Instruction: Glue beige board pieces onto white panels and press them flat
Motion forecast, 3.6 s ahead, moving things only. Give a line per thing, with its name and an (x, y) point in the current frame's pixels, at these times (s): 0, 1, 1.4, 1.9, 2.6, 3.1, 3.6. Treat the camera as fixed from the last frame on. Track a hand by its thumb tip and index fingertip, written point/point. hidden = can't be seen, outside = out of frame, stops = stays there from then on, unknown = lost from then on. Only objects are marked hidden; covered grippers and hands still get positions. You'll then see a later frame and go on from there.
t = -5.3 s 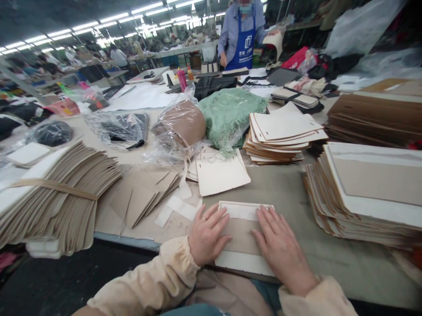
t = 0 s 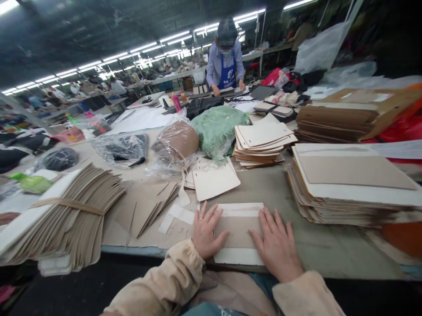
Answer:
white panel with beige board and white strip: (239, 233) (239, 231) (233, 235) (236, 246) (263, 270) (308, 305) (328, 214)
left hand: (226, 232)/(223, 212) (215, 227)/(207, 207) (212, 232)/(207, 211) (208, 234)/(205, 221) (235, 238)/(237, 232) (270, 250)/(270, 244) (298, 165)/(291, 161)
right hand: (255, 230)/(261, 213) (261, 230)/(272, 214) (258, 232)/(271, 215) (261, 236)/(265, 225) (306, 270)/(299, 262) (368, 283)/(346, 291) (419, 290)/(366, 260)

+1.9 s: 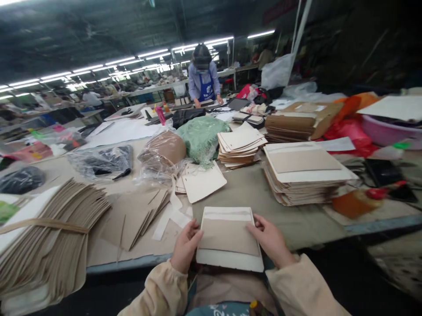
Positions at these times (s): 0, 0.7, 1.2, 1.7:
white panel with beige board and white strip: (228, 237) (251, 249) (285, 264) (291, 193)
left hand: (203, 229)/(198, 220) (226, 227)/(228, 223) (253, 227)/(254, 225) (266, 158)/(262, 157)
right hand: (248, 224)/(251, 216) (282, 241)/(278, 238) (319, 236)/(309, 249) (351, 238)/(322, 227)

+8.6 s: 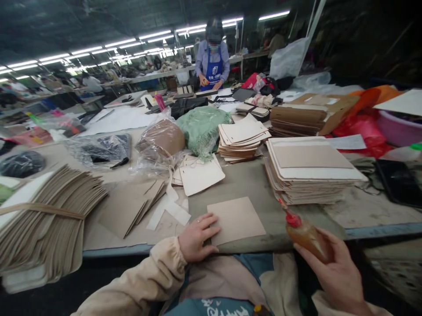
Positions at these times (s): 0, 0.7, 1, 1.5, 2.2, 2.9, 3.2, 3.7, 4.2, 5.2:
beige board piece: (236, 219) (231, 213) (231, 212) (232, 213) (231, 213) (230, 213) (232, 214) (233, 213) stops
amber glue bottle with red nozzle: (306, 238) (222, 212) (218, 206) (229, 206) (246, 207) (240, 215) (233, 215) (238, 213) (268, 220) (291, 213)
left hand: (215, 246)/(220, 227) (212, 237)/(217, 230) (211, 235)/(218, 230) (212, 235)/(218, 230) (211, 234)/(219, 230) (206, 236)/(212, 235) stops
right hand: (299, 244)/(316, 230) (247, 229)/(240, 219) (243, 221)/(233, 215) (248, 220)/(238, 215) (263, 223)/(256, 217) (262, 230)/(259, 221) (253, 227)/(245, 223) (253, 224)/(243, 221) (281, 235)/(279, 226) (293, 220)/(287, 214)

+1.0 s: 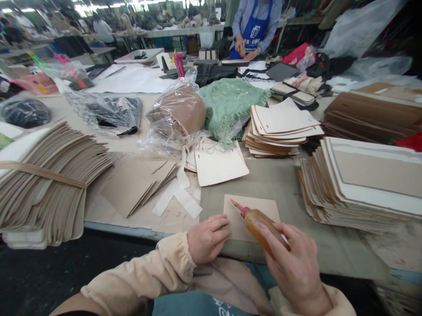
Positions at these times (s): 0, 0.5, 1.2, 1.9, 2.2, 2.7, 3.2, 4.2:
amber glue bottle with red nozzle: (264, 229) (276, 229) (303, 238) (294, 249) (282, 245) (286, 242) (355, 279) (373, 263)
left hand: (225, 238)/(233, 234) (225, 238)/(233, 234) (225, 238)/(234, 235) (219, 239)/(226, 239) stops
right hand: (271, 237)/(261, 228) (275, 236)/(265, 227) (295, 244)/(289, 235) (293, 253)/(292, 241) (282, 246)/(273, 239) (282, 242)/(270, 236) (322, 269)/(324, 258) (336, 249)/(330, 241)

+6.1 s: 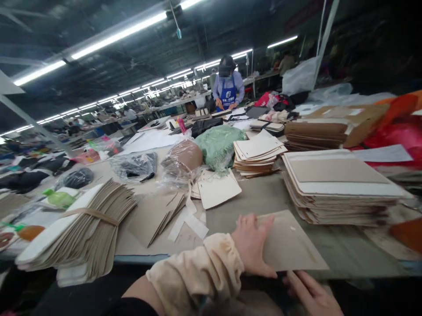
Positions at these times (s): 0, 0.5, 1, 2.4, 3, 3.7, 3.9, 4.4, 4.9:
beige board piece: (290, 241) (305, 231) (324, 219) (244, 229) (250, 227) stops
white panel with two slots: (220, 189) (219, 186) (251, 231) stops
left hand: (282, 285)/(271, 216) (223, 203)/(219, 194) (252, 261)/(251, 244) (218, 223)/(210, 231) (226, 221)/(223, 229) (226, 221)/(222, 228) (226, 220)/(223, 227) stops

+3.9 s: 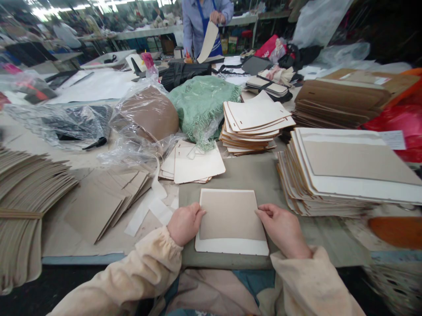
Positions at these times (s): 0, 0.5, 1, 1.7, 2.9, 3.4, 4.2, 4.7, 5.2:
right hand: (259, 209)/(257, 210) (255, 210)/(256, 204) (251, 216)/(255, 204) (250, 233)/(252, 207) (249, 233)/(252, 208) (250, 233)/(252, 205) (251, 231)/(254, 203) (250, 231)/(253, 203) (248, 234)/(253, 201)

